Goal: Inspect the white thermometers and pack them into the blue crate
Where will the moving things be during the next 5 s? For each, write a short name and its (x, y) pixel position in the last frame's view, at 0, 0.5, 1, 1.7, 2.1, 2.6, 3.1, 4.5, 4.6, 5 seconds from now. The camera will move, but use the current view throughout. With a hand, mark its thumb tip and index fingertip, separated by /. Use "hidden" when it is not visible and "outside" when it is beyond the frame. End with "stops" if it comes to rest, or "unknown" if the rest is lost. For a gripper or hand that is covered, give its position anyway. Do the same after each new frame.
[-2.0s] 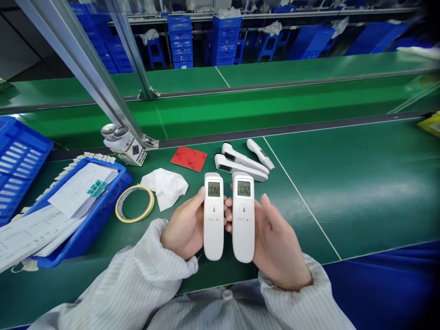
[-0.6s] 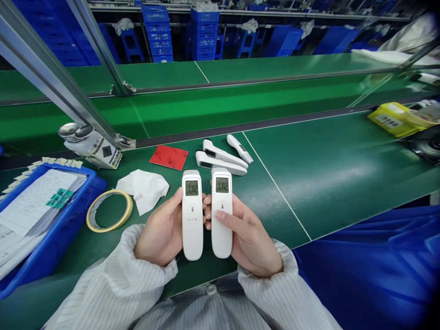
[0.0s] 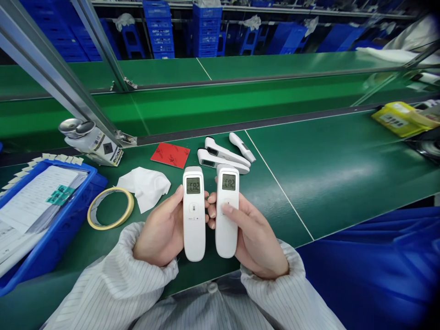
white infrared thermometer: (194, 214) (198, 220) stops
white infrared thermometer: (227, 211) (272, 205) (278, 207) (270, 207) (264, 208) (261, 208) (258, 207) (245, 205) (247, 207) (251, 208)
left hand: (186, 184)/(211, 194) (191, 189)/(209, 197) stops
right hand: (226, 201)/(216, 197) (300, 171)/(263, 183) (305, 170)/(271, 181) (292, 174)/(258, 188) (288, 174)/(246, 183) (284, 174)/(247, 183) (280, 175)/(244, 183) (266, 176)/(242, 185) (268, 177)/(241, 188) (272, 176)/(244, 192)

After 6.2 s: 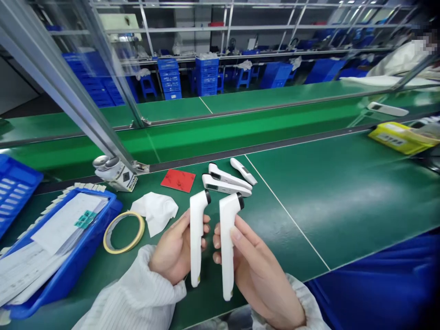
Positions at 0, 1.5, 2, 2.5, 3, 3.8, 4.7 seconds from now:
white infrared thermometer: (197, 237) (197, 236) (197, 236) (198, 231) (198, 230) (193, 240) (195, 227)
white infrared thermometer: (228, 244) (232, 234) (233, 236) (232, 229) (230, 229) (227, 239) (231, 223)
left hand: (192, 211)/(205, 218) (193, 213)/(206, 211) (184, 205)/(206, 214) (191, 207)/(212, 209) (187, 206)/(213, 211) (191, 210)/(213, 238) (191, 211)/(201, 210)
right hand: (231, 222)/(220, 218) (238, 217)/(225, 211) (236, 217)/(223, 208) (246, 212)/(228, 204) (251, 210)/(227, 203) (220, 248)/(234, 199) (235, 214)/(225, 209)

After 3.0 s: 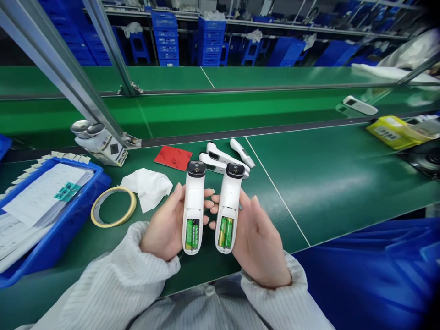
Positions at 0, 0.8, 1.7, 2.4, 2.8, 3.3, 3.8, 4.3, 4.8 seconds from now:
white infrared thermometer: (194, 208) (190, 217) (191, 204) (195, 208) (199, 209) (202, 215) (202, 214) (180, 212) (177, 185)
white infrared thermometer: (229, 208) (225, 217) (228, 203) (237, 221) (237, 221) (240, 222) (239, 219) (249, 213) (223, 213)
left hand: (183, 184)/(211, 190) (188, 188)/(210, 216) (187, 189)/(198, 188) (190, 188)/(195, 176) (189, 188)/(199, 178) (189, 187)/(202, 181) (191, 188)/(205, 182) (178, 180)/(183, 177) (159, 175)/(160, 164)
right hand: (253, 190)/(228, 182) (218, 226)/(235, 179) (233, 194)/(223, 189) (248, 195)/(227, 200) (252, 193)/(226, 205) (250, 194)/(228, 206) (246, 194)/(227, 202) (246, 219)/(268, 181) (237, 213)/(233, 201)

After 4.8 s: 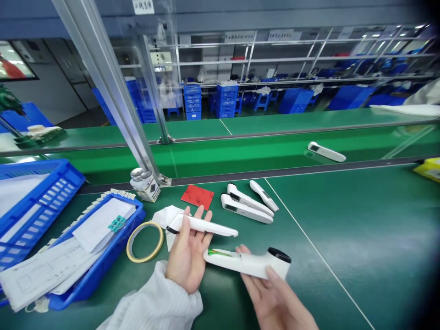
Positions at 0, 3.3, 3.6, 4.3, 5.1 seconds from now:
white infrared thermometer: (246, 210) (246, 210) (246, 210) (246, 210) (236, 221)
white infrared thermometer: (250, 201) (250, 201) (250, 201) (250, 201) (239, 210)
white infrared thermometer: (327, 152) (327, 152) (266, 146) (280, 183) (287, 196)
right hand: (263, 265)/(257, 250) (321, 178)/(320, 173) (257, 162)/(259, 157) (289, 187)/(287, 189) (224, 213)/(222, 213)

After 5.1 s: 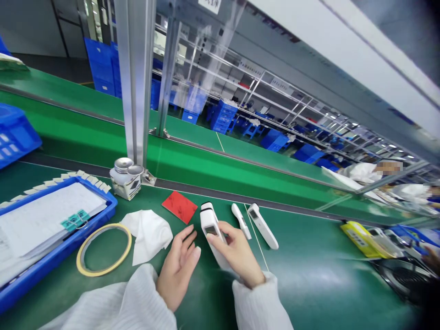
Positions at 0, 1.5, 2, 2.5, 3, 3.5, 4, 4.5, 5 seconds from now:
white infrared thermometer: (217, 244) (196, 276) (199, 278) (200, 278) (199, 279) (192, 279) (194, 280) stops
white infrared thermometer: (221, 233) (229, 293) (227, 289) (226, 290) (225, 291) (225, 289) (219, 295) (219, 298) (222, 299)
left hand: (197, 245)/(195, 229) (198, 246)/(208, 259) (202, 250)/(216, 267) (200, 251)/(218, 271) (199, 252)/(217, 271) (197, 250)/(203, 262) (196, 250)/(207, 262) (193, 245)/(208, 269) (204, 270)/(211, 266)
right hand: (207, 233)/(204, 231) (242, 270)/(224, 271) (245, 270)/(222, 274) (247, 270)/(222, 275) (241, 270)/(221, 276) (237, 270)/(219, 267) (228, 277)/(216, 261) (227, 276)/(212, 269) (232, 277)/(214, 264)

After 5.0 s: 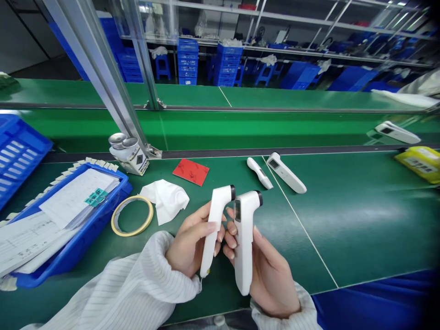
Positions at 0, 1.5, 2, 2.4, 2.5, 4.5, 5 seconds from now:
white infrared thermometer: (214, 230) (210, 222) (211, 223) (212, 227) (213, 228) (144, 209) (151, 195)
white infrared thermometer: (244, 241) (248, 231) (248, 229) (233, 205) (233, 207) hidden (218, 209)
left hand: (220, 219)/(228, 215) (202, 200)/(221, 206) (207, 202)/(221, 210) (207, 201)/(222, 207) (208, 202)/(223, 207) (119, 188)/(162, 204) (139, 176)/(156, 174)
right hand: (251, 222)/(231, 213) (264, 220)/(242, 214) (252, 219)/(238, 212) (233, 210)/(230, 193) (232, 207)/(228, 192) (125, 160)/(130, 165) (167, 193)/(170, 198)

